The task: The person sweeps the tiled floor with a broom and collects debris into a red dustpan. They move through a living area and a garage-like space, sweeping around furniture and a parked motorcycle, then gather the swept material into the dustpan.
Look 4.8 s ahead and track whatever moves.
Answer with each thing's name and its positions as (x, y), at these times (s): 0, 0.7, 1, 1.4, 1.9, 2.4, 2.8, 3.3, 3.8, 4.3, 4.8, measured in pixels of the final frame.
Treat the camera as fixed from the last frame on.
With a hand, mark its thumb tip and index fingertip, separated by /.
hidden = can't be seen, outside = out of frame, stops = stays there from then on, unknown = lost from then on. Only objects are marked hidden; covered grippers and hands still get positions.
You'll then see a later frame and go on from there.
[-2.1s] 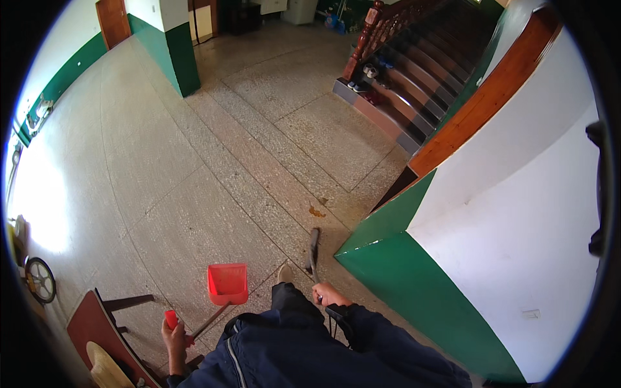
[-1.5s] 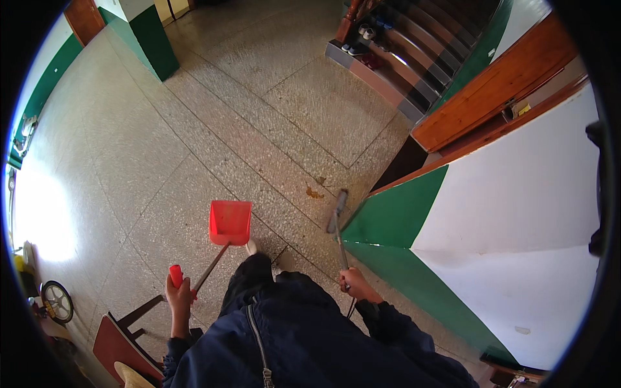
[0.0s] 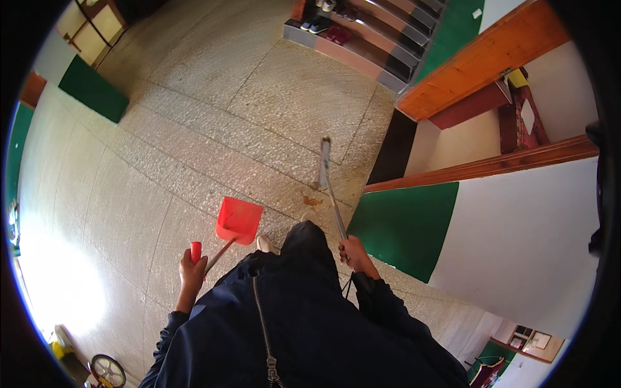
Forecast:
red long-handled dustpan: (239, 222) (298, 140) (328, 110) (360, 87) (382, 78) (404, 78) (422, 85) (438, 100) (441, 111) (450, 109) (443, 103)
broom with metal handle: (325, 168) (354, 113) (381, 114) (426, 129) (429, 153) (440, 112) (462, 141) (476, 151) (476, 160) (458, 145) (464, 163)
left hand: (204, 258)/(197, 260) (248, 172)/(241, 172) (280, 123)/(274, 122) (317, 79)/(312, 77) (347, 60)/(343, 58) (380, 58)/(376, 55) (396, 62)/(392, 58) (424, 72)/(422, 68) (431, 74)/(428, 71) (436, 75)/(433, 72) (426, 67)/(424, 65)
right hand: (340, 242)/(342, 243) (368, 183)/(367, 187) (374, 175)/(376, 178) (397, 160)/(397, 161) (400, 161)/(401, 165) (428, 138)/(429, 139) (438, 159)/(435, 166) (464, 172)/(463, 174) (459, 174)/(457, 176) (444, 168)/(441, 171) (442, 172)/(437, 172)

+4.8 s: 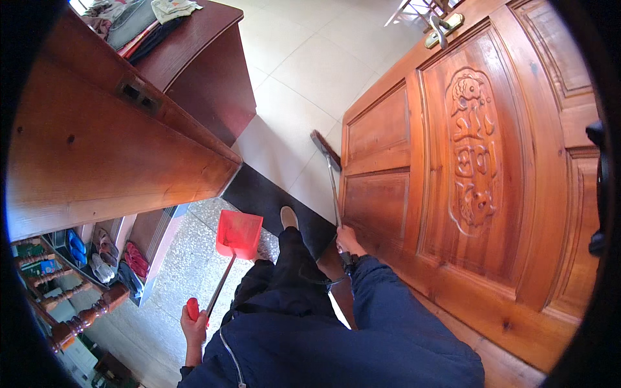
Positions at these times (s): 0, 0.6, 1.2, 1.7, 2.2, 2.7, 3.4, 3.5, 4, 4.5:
red long-handled dustpan: (238, 236) (215, 264) (213, 271) (218, 269) (209, 286) (208, 301) (206, 329) (207, 328) (212, 319) (215, 312)
broom with metal handle: (327, 155) (282, 195) (284, 223) (304, 155) (250, 232) (287, 205) (304, 243) (308, 245) (279, 268) (265, 281)
left hand: (203, 311)/(197, 307) (191, 314)/(186, 312) (196, 324)/(192, 324) (199, 336)/(195, 335) (208, 344)/(204, 345) (206, 357)/(203, 356) (205, 365)/(202, 364) (205, 365)/(201, 364) (206, 354)/(200, 351) (205, 341)/(197, 333)
right hand: (337, 228)/(335, 234) (326, 282)/(325, 285) (319, 285)/(320, 290) (322, 230)/(325, 230) (318, 270)/(321, 270) (326, 266)/(325, 264) (327, 299)/(329, 304) (324, 301)/(327, 303) (325, 331)/(327, 330) (312, 335)/(315, 336)

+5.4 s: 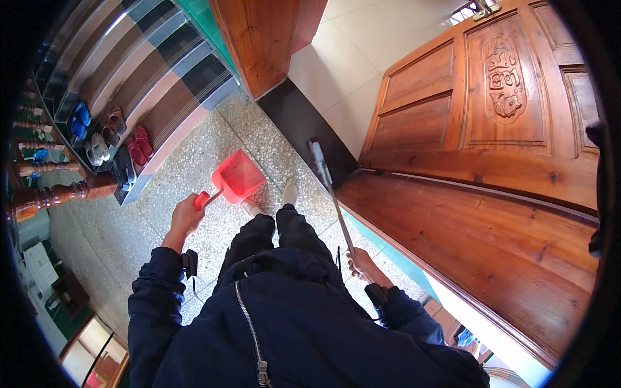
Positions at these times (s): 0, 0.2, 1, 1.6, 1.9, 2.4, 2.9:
red long-handled dustpan: (238, 178) (237, 180) (224, 200) (221, 201) (218, 201) (206, 199) (175, 207)
broom with metal handle: (321, 165) (325, 170) (319, 264) (283, 194) (306, 189) (244, 184) (274, 164)
left hand: (202, 208)/(198, 202) (201, 208)/(198, 200) (185, 223)/(182, 211) (196, 214)/(195, 203) (199, 209)/(198, 198) (185, 213)/(182, 204) (157, 250)/(151, 243)
right hand: (346, 254)/(348, 256) (336, 254)/(337, 255) (312, 307)/(314, 303) (308, 276)/(313, 281) (295, 257)/(298, 261) (288, 266)/(289, 267) (283, 235)/(287, 234)

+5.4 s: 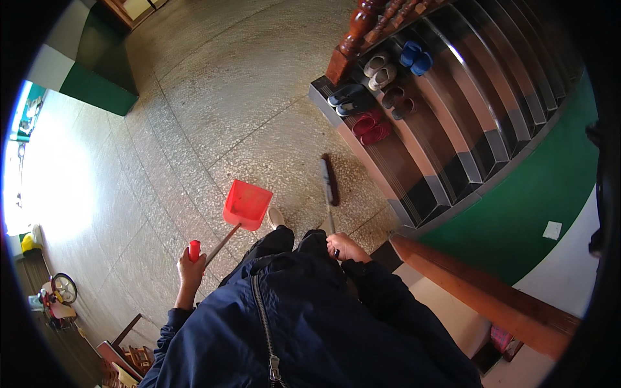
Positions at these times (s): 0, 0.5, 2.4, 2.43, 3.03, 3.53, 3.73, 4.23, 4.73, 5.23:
red long-handled dustpan: (246, 206) (224, 202) (206, 190) (205, 190) (186, 199) (181, 230) (183, 239) (191, 267) (177, 263) (158, 270)
broom with metal handle: (328, 181) (325, 144) (245, 133) (244, 137) (273, 140) (255, 170) (299, 156) (233, 210) (253, 182) (203, 219)
left hand: (204, 255)/(196, 256) (194, 249)/(187, 249) (194, 258)/(192, 260) (194, 257)/(191, 259) (171, 263)/(168, 263) (168, 276)/(167, 275) (170, 289)/(169, 288) (179, 315)/(179, 316) (164, 311)/(163, 310) (150, 305)/(148, 301)
right hand: (327, 244)/(332, 244) (351, 213)/(355, 214) (319, 169)/(319, 167) (322, 171)/(322, 170) (309, 201)/(310, 204) (326, 238)/(326, 236) (335, 228)/(336, 228) (282, 255)/(285, 256) (288, 232)/(288, 234) (247, 272)/(251, 273)

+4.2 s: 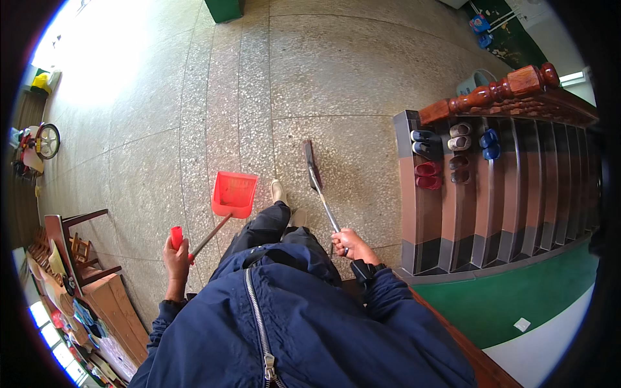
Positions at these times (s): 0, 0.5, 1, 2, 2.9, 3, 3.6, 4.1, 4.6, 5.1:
red long-handled dustpan: (234, 196) (221, 183) (189, 177) (187, 161) (186, 163) (185, 165) (187, 170) (181, 200) (163, 234) (134, 243)
broom with metal handle: (312, 169) (344, 157) (266, 159) (232, 151) (217, 147) (203, 147) (300, 182) (266, 189) (235, 176) (309, 258)
left hand: (184, 240)/(182, 240) (166, 225)/(164, 224) (151, 209)/(149, 204) (176, 165)/(171, 159) (172, 165)/(174, 161) (175, 168)/(172, 162) (165, 191)/(164, 182) (140, 241)/(138, 240) (134, 272)/(134, 276) (121, 271)/(122, 271)
right hand: (332, 235)/(337, 238) (347, 218)/(347, 220) (283, 233)/(285, 237) (252, 221)/(253, 223) (242, 213)/(243, 215) (243, 217)/(243, 220) (309, 277)/(309, 279) (265, 252)/(267, 254) (285, 262)/(287, 265) (316, 279)/(315, 283)

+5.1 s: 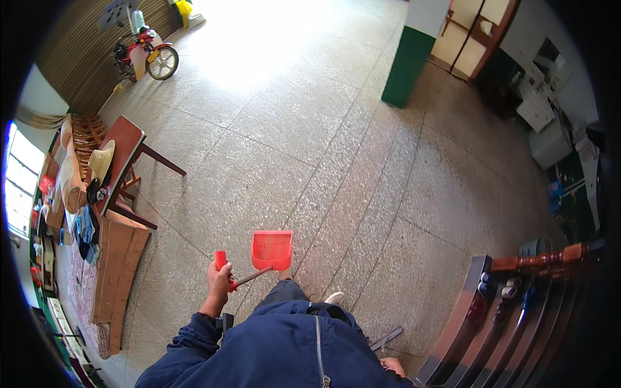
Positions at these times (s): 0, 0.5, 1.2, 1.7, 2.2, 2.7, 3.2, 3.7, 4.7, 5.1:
red long-handled dustpan: (272, 251) (237, 226) (213, 227) (229, 209) (219, 174) (212, 157) (228, 135) (247, 103) (222, 137) (201, 148)
broom with metal handle: (385, 339) (334, 239) (354, 240) (329, 203) (305, 168) (292, 113) (340, 191) (300, 115) (343, 265) (273, 265)
left hand: (229, 265)/(226, 263) (197, 250)/(196, 249) (194, 236)/(192, 236) (186, 227)/(185, 228) (174, 202)/(173, 202) (172, 183)/(171, 184) (193, 149)/(191, 150) (201, 114)/(200, 114) (186, 141)/(184, 142) (153, 165)/(154, 164)
right hand: (381, 358)/(378, 360) (341, 276)/(341, 280) (358, 303)/(359, 306) (333, 308)/(336, 309) (317, 190)/(319, 191) (315, 163)/(317, 165) (337, 215)/(337, 214) (302, 142)/(304, 142) (317, 288)/(316, 292) (265, 276)/(264, 277)

